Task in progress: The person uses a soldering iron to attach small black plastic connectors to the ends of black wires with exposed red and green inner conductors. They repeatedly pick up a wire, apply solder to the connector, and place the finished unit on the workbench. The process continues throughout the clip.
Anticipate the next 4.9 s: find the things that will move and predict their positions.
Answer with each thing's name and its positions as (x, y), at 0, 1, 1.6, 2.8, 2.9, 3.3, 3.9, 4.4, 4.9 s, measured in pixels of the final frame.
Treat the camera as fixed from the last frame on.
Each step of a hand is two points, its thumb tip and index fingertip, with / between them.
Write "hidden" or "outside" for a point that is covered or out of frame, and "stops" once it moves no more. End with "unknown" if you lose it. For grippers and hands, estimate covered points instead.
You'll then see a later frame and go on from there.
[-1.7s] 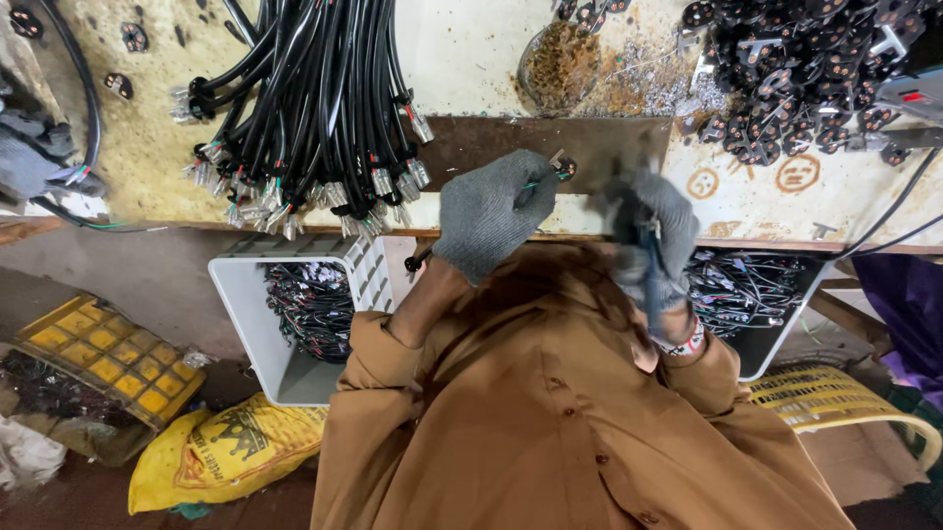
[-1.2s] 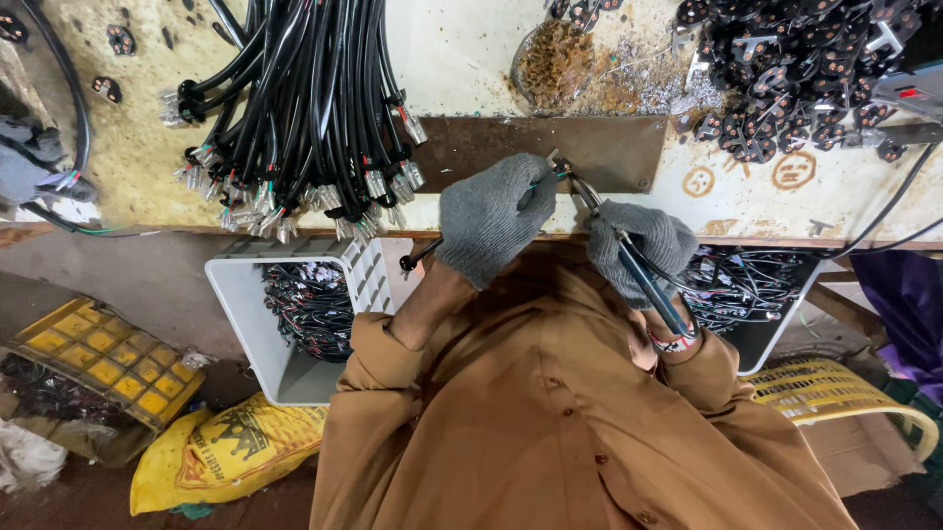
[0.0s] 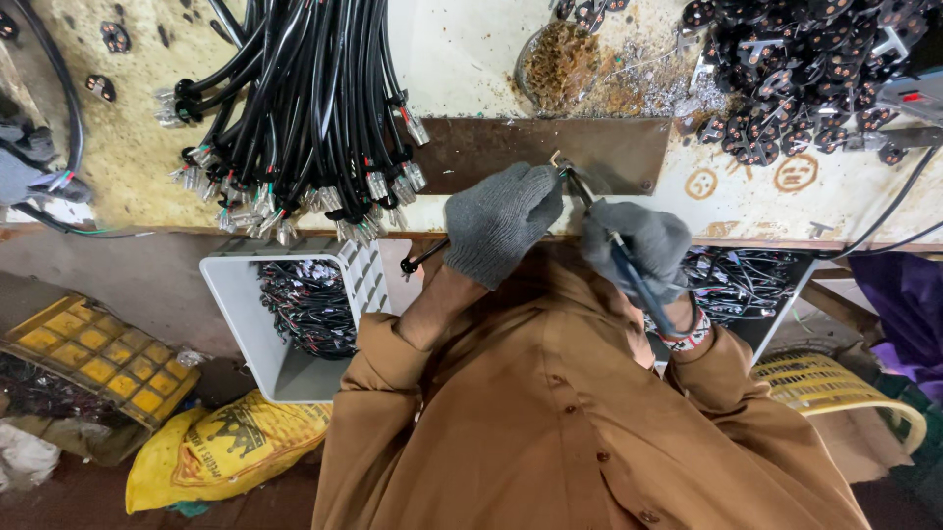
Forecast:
blue-handled soldering iron: (619, 253) (659, 222) (795, 132) (619, 218) (606, 217) (622, 221) (697, 229) (647, 236) (611, 238)
black cable with red and green wires: (438, 249) (435, 246) (414, 246) (408, 245) (412, 245) (411, 247) (432, 240) (517, 187) (528, 201)
small black round connector: (561, 168) (555, 161) (526, 163) (522, 163) (526, 160) (525, 165) (556, 176) (532, 175) (543, 148)
small black round connector: hidden hidden hidden (602, 153) (598, 155) (580, 165) (598, 136) stops
left hand: (561, 198)/(555, 179) (545, 189)/(548, 170) (518, 170)/(517, 163) (520, 171)/(514, 178) (522, 175)/(515, 180) (521, 170)/(513, 184) (550, 190)/(540, 189) (525, 191)/(522, 180) (528, 211)/(540, 175)
right hand: (627, 217)/(611, 217) (626, 225)/(638, 187) (758, 68)/(804, 75) (608, 189)/(606, 179) (608, 190)/(600, 173) (608, 198)/(598, 176) (643, 175)/(660, 166) (597, 196)/(634, 176) (567, 205)/(600, 198)

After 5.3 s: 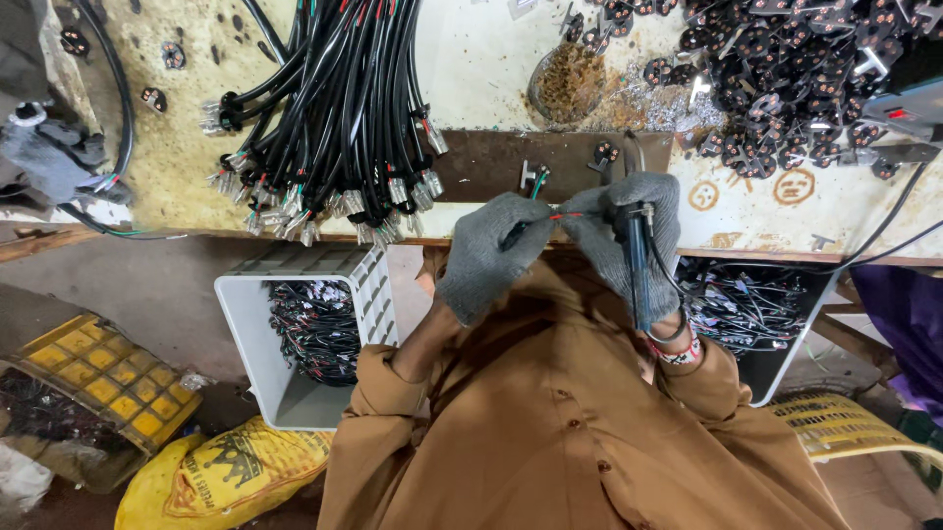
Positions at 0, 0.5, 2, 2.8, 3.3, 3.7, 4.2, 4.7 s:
blue-handled soldering iron: (637, 236) (641, 240) (620, 233) (611, 222) (617, 217) (640, 236) (626, 255) (619, 260)
black cable with red and green wires: (519, 230) (518, 222) (500, 214) (552, 207) (433, 259) stops
small black round connector: (536, 174) (539, 160) (523, 168) (559, 183) stops
left hand: (543, 228)/(542, 216) (543, 212)/(540, 204) (531, 207)/(529, 196) (547, 203)/(551, 191) (549, 189)/(547, 180) (551, 188)/(548, 183) (553, 184)/(544, 187) (554, 191)/(544, 194)
right hand: (570, 223)/(621, 194) (578, 215)/(627, 192) (570, 202)/(608, 193) (555, 208)/(596, 189) (559, 202)/(586, 172) (595, 211)/(609, 196) (603, 229)/(607, 218) (626, 224)/(608, 231)

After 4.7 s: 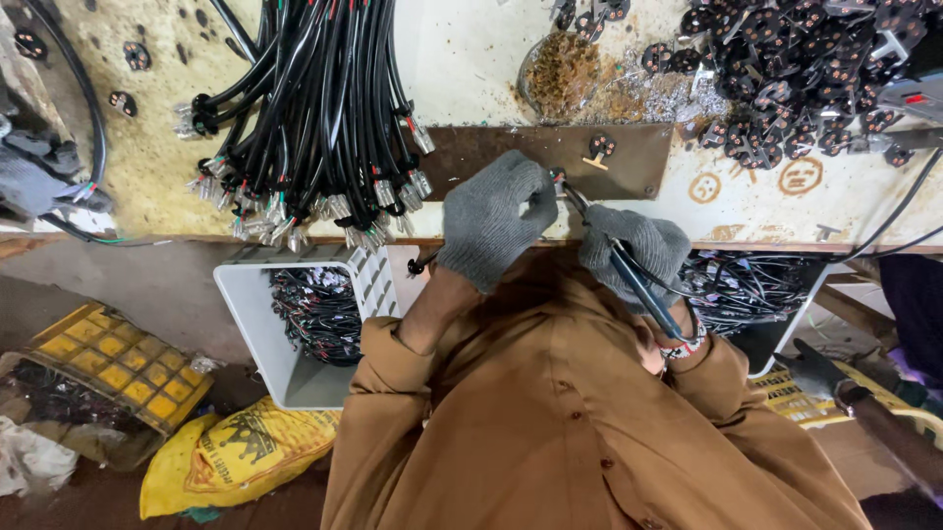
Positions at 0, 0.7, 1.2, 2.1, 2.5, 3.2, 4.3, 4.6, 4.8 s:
blue-handled soldering iron: (619, 253) (625, 251) (610, 250) (714, 261) (644, 203) (689, 235) (674, 197) (665, 144) (655, 207)
black cable with red and green wires: (429, 261) (426, 259) (426, 257) (408, 260) (406, 256) (429, 250) (536, 215) hidden hidden
small black round connector: (557, 177) (558, 177) (557, 174) (540, 179) (532, 173) (560, 181) (576, 239) hidden hidden
left hand: (550, 187)/(540, 191) (549, 188)/(541, 190) (548, 188)/(542, 188) (535, 194)/(527, 193) (525, 190)/(516, 190) (550, 195)/(542, 193) (504, 226)/(512, 198) (409, 105)/(408, 76) (285, 75)/(274, 61)
right hand: (626, 216)/(607, 223) (599, 225)/(606, 211) (603, 214)/(597, 231) (702, 241)/(691, 204) (619, 164)/(632, 153) (630, 213)/(650, 178) (641, 165)/(676, 156) (617, 179)/(648, 175) (618, 173)/(642, 173)

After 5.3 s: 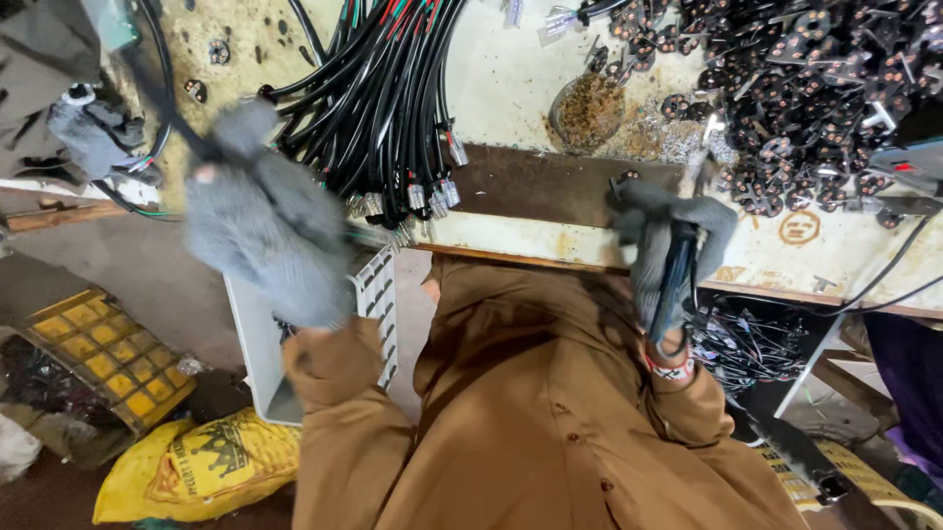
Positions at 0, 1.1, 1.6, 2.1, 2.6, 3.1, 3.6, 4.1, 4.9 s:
blue-handled soldering iron: (682, 243) (655, 268) (666, 272) (665, 279) (672, 281) (696, 273) (671, 235) (666, 296) (643, 287)
black cable with red and green wires: (189, 135) (553, 248) (549, 265) (555, 266) (555, 266) (545, 231) (514, 199) (462, 261) (471, 261)
small black round connector: (628, 180) (628, 180) (628, 180) (628, 180) (628, 180) (628, 180) (630, 187) (592, 204) (594, 205)
left hand: (429, 174)/(424, 149) (572, 250)/(570, 236) (577, 260)/(571, 246) (572, 269)/(576, 249) (578, 266)/(581, 249) (571, 215)/(565, 210) (552, 186)/(543, 182) (582, 220)/(580, 212) (592, 222)/(584, 215)
right hand: (658, 212)/(678, 211) (599, 250)/(650, 233) (593, 250)/(621, 235) (595, 267)/(654, 240) (596, 256)/(620, 255) (630, 216)/(686, 221) (613, 201)/(663, 200) (639, 254)/(645, 239) (617, 262)/(626, 251)

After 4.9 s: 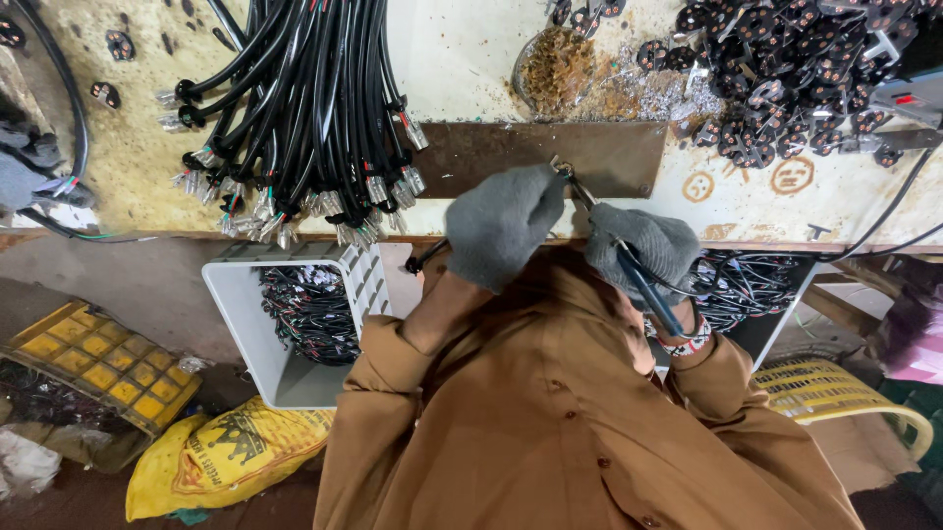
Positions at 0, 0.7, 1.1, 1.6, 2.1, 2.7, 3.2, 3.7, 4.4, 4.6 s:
blue-handled soldering iron: (623, 253) (630, 246) (628, 242) (624, 244) (692, 226) (641, 249) (619, 249) (684, 251) (672, 223) (623, 259)
black cable with red and green wires: (436, 249) (440, 253) (441, 252) (442, 248) (440, 253) (420, 248) stops
left hand: (562, 191)/(552, 183) (557, 191)/(552, 180) (560, 195)/(551, 179) (562, 194)/(555, 181) (557, 192)/(555, 179) (543, 186)/(536, 189) (549, 197)/(537, 187) (544, 192)/(542, 184) stops
right hand: (595, 229)/(603, 216) (601, 226)/(608, 210) (605, 236)/(605, 210) (596, 221)/(605, 206) (676, 221)/(675, 196) (615, 213)/(614, 195) (590, 236)/(593, 214) (674, 204)/(662, 195) (606, 184)/(657, 178) (559, 242)/(618, 216)

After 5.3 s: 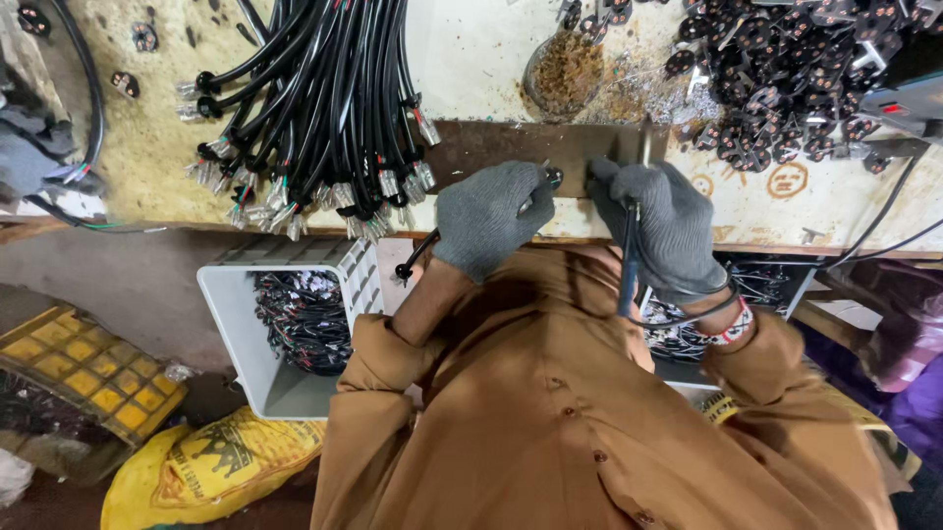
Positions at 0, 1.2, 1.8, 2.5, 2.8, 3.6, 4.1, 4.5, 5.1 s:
blue-handled soldering iron: (634, 221) (639, 240) (625, 237) (643, 229) (652, 228) (618, 217) (619, 230) (619, 213) (621, 258)
black cable with red and green wires: (426, 247) (532, 188) (516, 201) (527, 206) (480, 83) (551, 199) (528, 196) (429, 243) (434, 242)
small black round connector: (553, 177) (553, 166) (544, 149) (562, 164) (481, 60) (563, 181) stops
small black round connector: (595, 180) (618, 141) stops
left hand: (545, 190)/(541, 184) (538, 190)/(542, 175) (543, 198)/(542, 186) (560, 202)/(557, 188) (519, 123)/(509, 113) (547, 215)/(550, 202) (558, 202)/(556, 190) (548, 183)/(546, 175) (546, 183)/(543, 179)
right hand: (598, 195)/(618, 188) (584, 196)/(623, 185) (570, 211)/(619, 190) (578, 201)/(632, 186) (604, 195)/(643, 192) (563, 194)/(594, 172) (559, 215)/(611, 189) (556, 199)/(580, 166) (593, 231)/(608, 222)

